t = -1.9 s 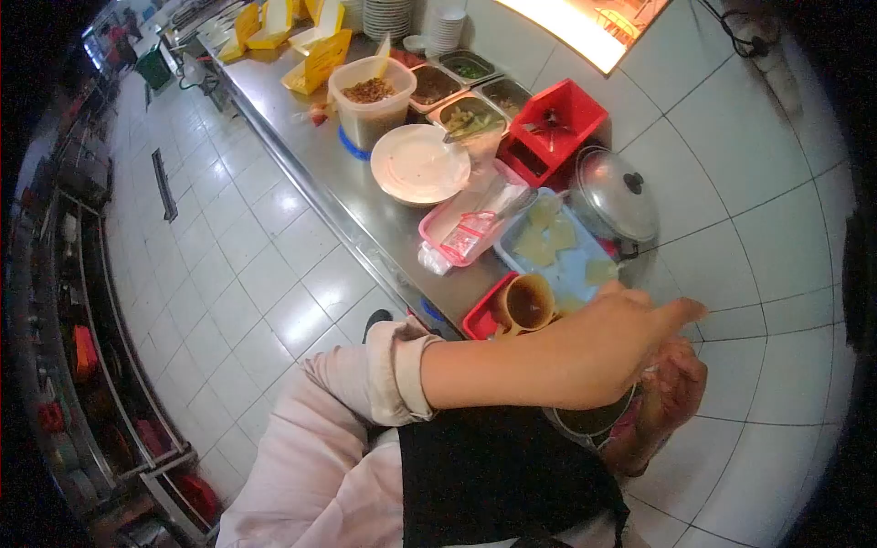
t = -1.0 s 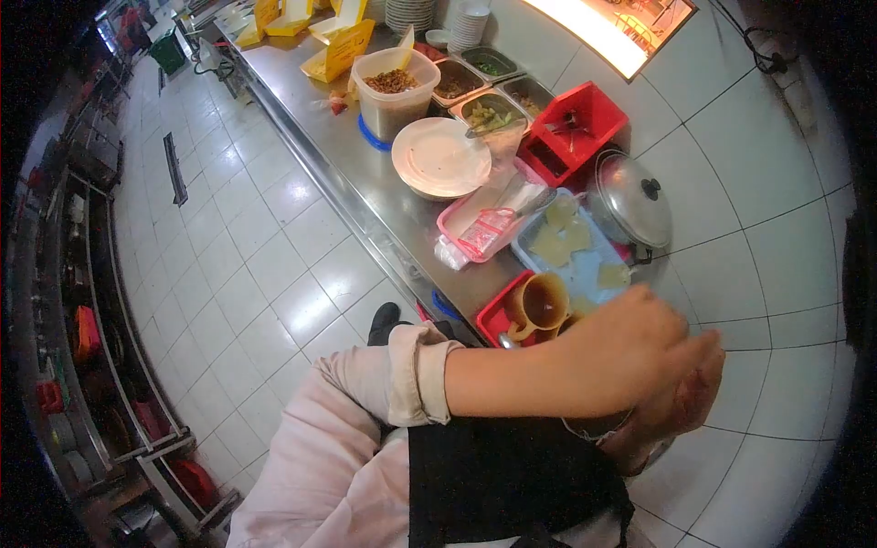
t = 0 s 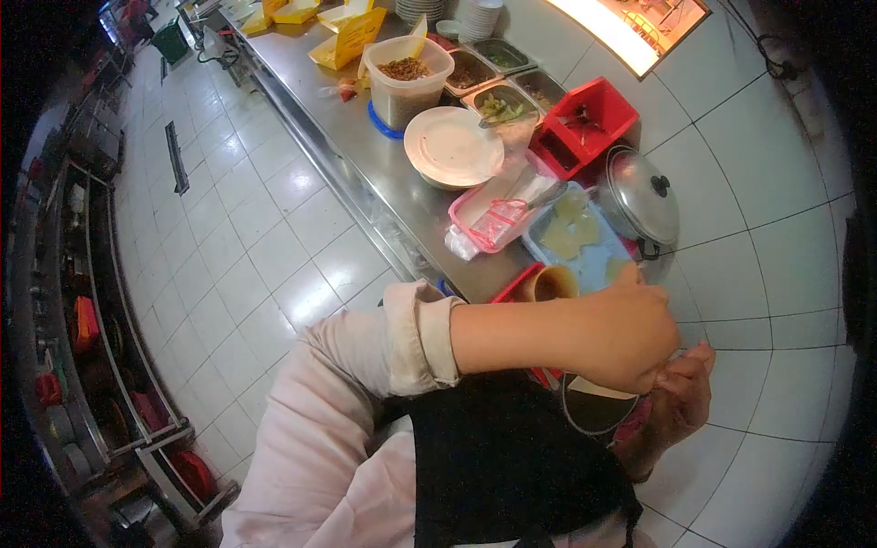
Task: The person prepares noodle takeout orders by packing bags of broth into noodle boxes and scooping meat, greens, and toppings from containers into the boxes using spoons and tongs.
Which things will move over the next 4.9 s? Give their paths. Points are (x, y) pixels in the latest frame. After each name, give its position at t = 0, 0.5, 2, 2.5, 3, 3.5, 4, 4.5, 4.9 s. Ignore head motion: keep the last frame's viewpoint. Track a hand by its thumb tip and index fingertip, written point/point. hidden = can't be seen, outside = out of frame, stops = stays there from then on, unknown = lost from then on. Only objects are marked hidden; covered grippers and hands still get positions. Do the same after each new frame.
small clear bag of broth: (600, 388) (597, 376) (642, 375) (663, 346) (653, 295) (586, 275) hidden hidden hidden
clear plastic sheet: hidden hidden hidden hidden hidden hidden (505, 170) (556, 97) (314, 51)
left hand: (642, 376)/(637, 359) (640, 374)/(633, 359) (681, 368)/(683, 351) (689, 331)/(694, 311) (685, 271)/(675, 248) (355, 310)/(339, 292) (258, 244)/(252, 228) (243, 191)/(244, 181) (289, 70)/(296, 53)
right hand: (649, 373)/(662, 381) (640, 382)/(654, 381) (671, 355)/(688, 347) (686, 324)/(702, 315) (659, 277)/(664, 276) (600, 267)/(601, 262) (483, 162)/(507, 149) (592, 105)/(587, 103) (300, 62)/(304, 65)

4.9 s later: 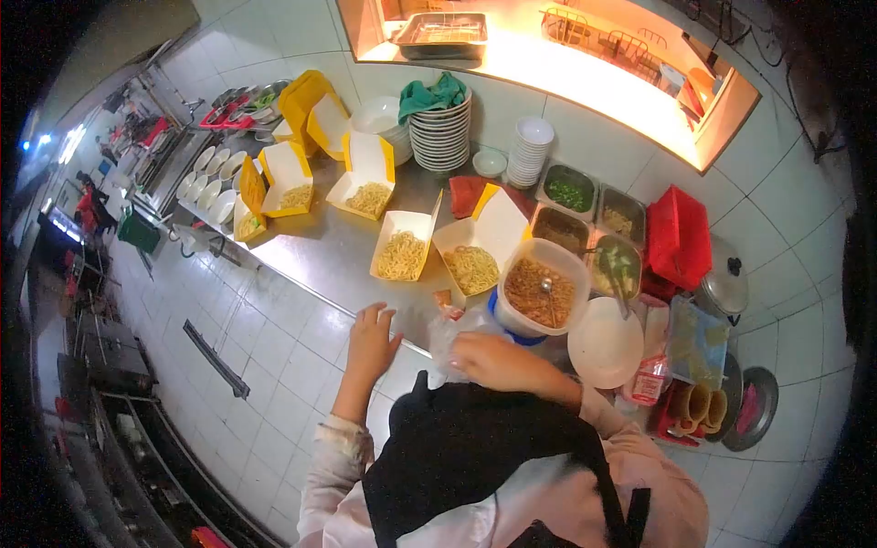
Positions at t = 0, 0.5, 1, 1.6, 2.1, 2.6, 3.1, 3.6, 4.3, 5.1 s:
clear plastic sheet: (456, 336) (446, 316) (457, 325) (459, 319) (407, 251) (422, 279) (408, 267) (400, 261) (420, 275) (429, 280)
yellow takeout box of noodles: (473, 256) (473, 256) (484, 253) (464, 264) (399, 243) (420, 258) stops
yellow takeout box of noodles: (404, 248) (408, 243) (431, 209) (431, 196) stops
left hand: (399, 337)/(392, 311) (388, 277)/(382, 270) (415, 241)/(410, 236) (404, 274)/(411, 266) (371, 239)/(386, 234) (384, 262)/(377, 264) (372, 254)/(367, 248) (370, 248)/(378, 257) (381, 262)/(380, 248) (390, 278)/(392, 271)
right hand: (457, 364)/(458, 361) (460, 299)/(469, 297) (473, 307)/(475, 303) (476, 299)/(478, 292) (439, 233)/(430, 227) (465, 274)/(474, 274) (435, 269)/(453, 249) (425, 248)/(442, 236) (461, 278)/(472, 270) (509, 310)/(506, 297)

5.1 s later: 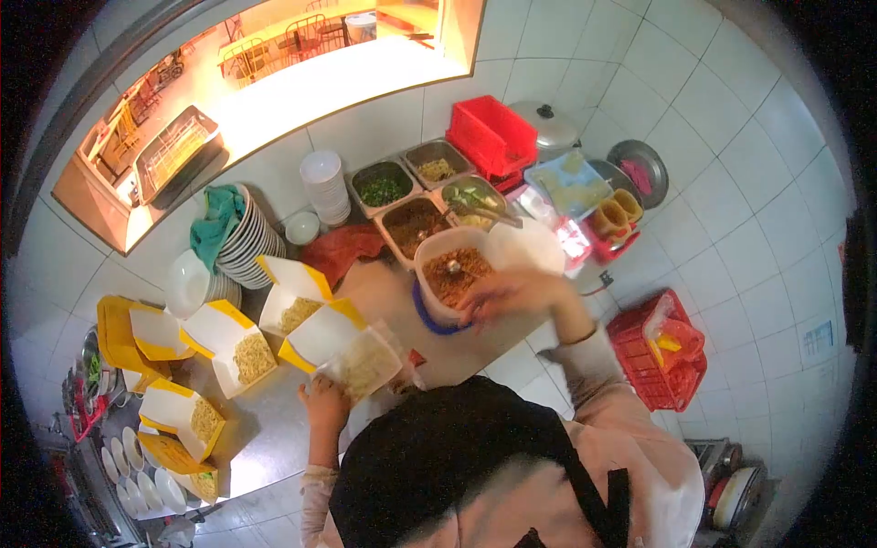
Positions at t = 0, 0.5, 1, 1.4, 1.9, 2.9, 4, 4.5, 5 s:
small clear bag of broth: hidden (549, 188) (568, 193) (507, 190) (328, 382) stops
metal tongs: (484, 210) (484, 210) (484, 210) (484, 210) (484, 210) (484, 210) (483, 194) (497, 195) (355, 389)
left hand: (345, 394)/(338, 389) (376, 400)/(346, 388) (356, 405)/(347, 399) (356, 411)/(350, 405) (352, 417)/(351, 412) (358, 412)/(352, 409) (373, 419)/(349, 412) (362, 423)/(335, 414) (347, 432)/(333, 429)
right hand: (483, 319)/(465, 314) (547, 173)/(550, 173) (556, 157)/(558, 156) (537, 158)/(531, 157) (322, 377)/(320, 372) (488, 200)/(495, 195) (504, 198)/(495, 189) (509, 194)/(498, 192) (380, 388)/(374, 381)

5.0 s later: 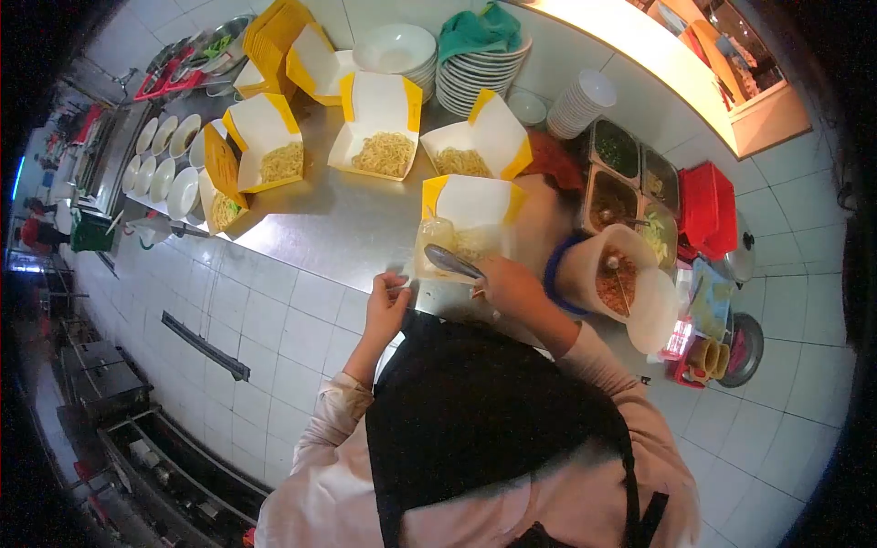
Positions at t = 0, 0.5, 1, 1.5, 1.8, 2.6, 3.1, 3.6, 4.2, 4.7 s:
metal tongs: (459, 266) (463, 269) (621, 421) (606, 435) (626, 404) (635, 369) (633, 376) (634, 410) (526, 319) (459, 276)
round plastic tub of topping: hidden hidden hidden (617, 341) (623, 346) (626, 360) (615, 348) hidden hidden hidden
left hand: (407, 289)/(396, 275) (394, 267)/(385, 251) (578, 409)/(572, 403) (612, 340)/(602, 335) (609, 350)/(604, 341) (614, 354)/(613, 350) (595, 353)/(601, 344) (600, 354)/(597, 342) (455, 361)/(451, 354) (389, 335)/(384, 327)
right hand: (483, 287)/(482, 277) (477, 297)/(484, 276) (620, 442)/(614, 426) (603, 447)/(600, 443) (620, 420)/(622, 415) (632, 379)/(630, 379) (628, 388)/(627, 383) (630, 428)/(628, 422) (538, 345)/(538, 324) (477, 302)/(482, 285)

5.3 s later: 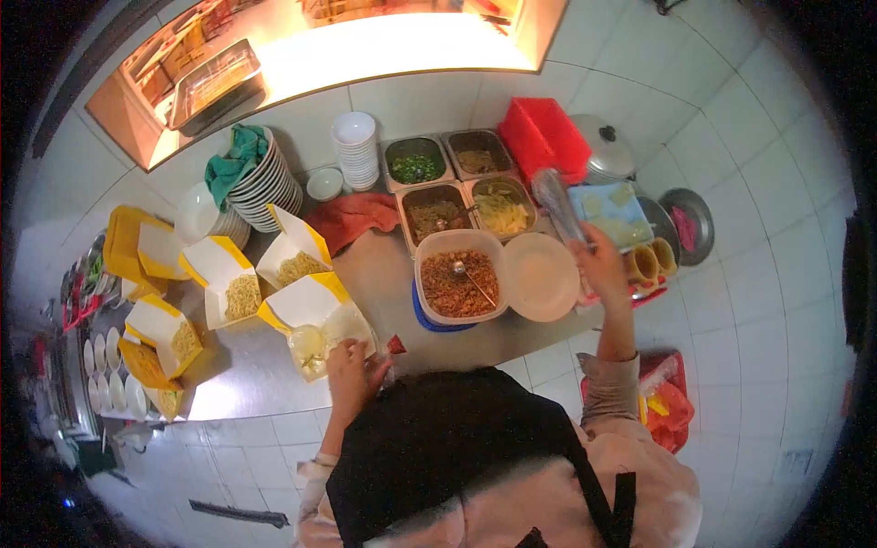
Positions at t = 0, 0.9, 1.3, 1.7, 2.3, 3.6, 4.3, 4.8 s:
small clear bag of broth: (307, 341) (307, 341) (305, 342) (244, 384) stops
clear plastic sheet: (336, 340) (331, 338) (307, 353) (251, 390) stops
yellow takeout box of noodles: (322, 326) (322, 326) (322, 326) (322, 326) (296, 338) (236, 360) stops
metal tongs: (562, 212) (513, 216) hidden hidden hidden hidden hidden hidden
metal serving spoon: (447, 222) (447, 222) (446, 220) (437, 216) hidden (416, 217) (352, 233) (322, 252)
left hand: (380, 364)/(361, 346) (382, 338)/(364, 334) (323, 349)/(321, 352) (270, 378)/(253, 377) (251, 353)/(250, 344) (282, 299)/(273, 295) (332, 303)/(334, 304) (273, 363)/(281, 361)
right hand: (572, 246)/(577, 230) (528, 231)/(537, 215) (463, 213)/(460, 202) (454, 205)/(446, 199) (433, 211)/(437, 210) (428, 212)/(428, 214) (366, 230)/(367, 236) (337, 273)/(331, 265)

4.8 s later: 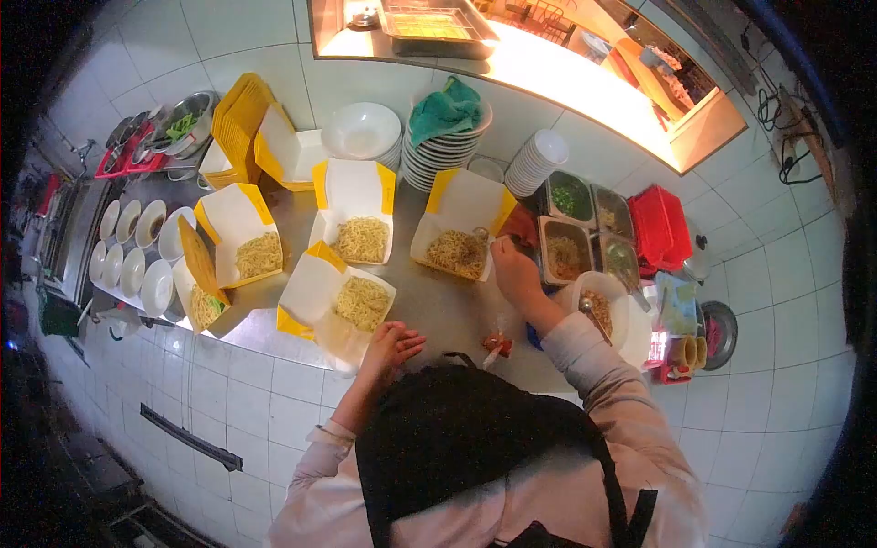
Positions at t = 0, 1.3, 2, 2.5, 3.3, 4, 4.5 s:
yellow takeout box of noodles: (340, 303) (340, 302) (343, 307) (340, 309) (404, 299) (418, 291) (418, 291)
metal serving spoon: (488, 238) (559, 244) (424, 281) (368, 291) (477, 279) (556, 239) (558, 242)
left hand: (399, 324)/(402, 325) (326, 342)/(331, 345) (334, 352)/(329, 352) (311, 351)/(312, 347) (367, 311)/(363, 296) (533, 252)/(522, 252) (547, 255)/(536, 259)
right hand: (501, 265)/(497, 254) (574, 244)/(573, 247) (438, 293)/(438, 288) (391, 313)/(384, 300) (510, 291)/(503, 288) (583, 245)/(575, 237) (583, 249)/(577, 243)

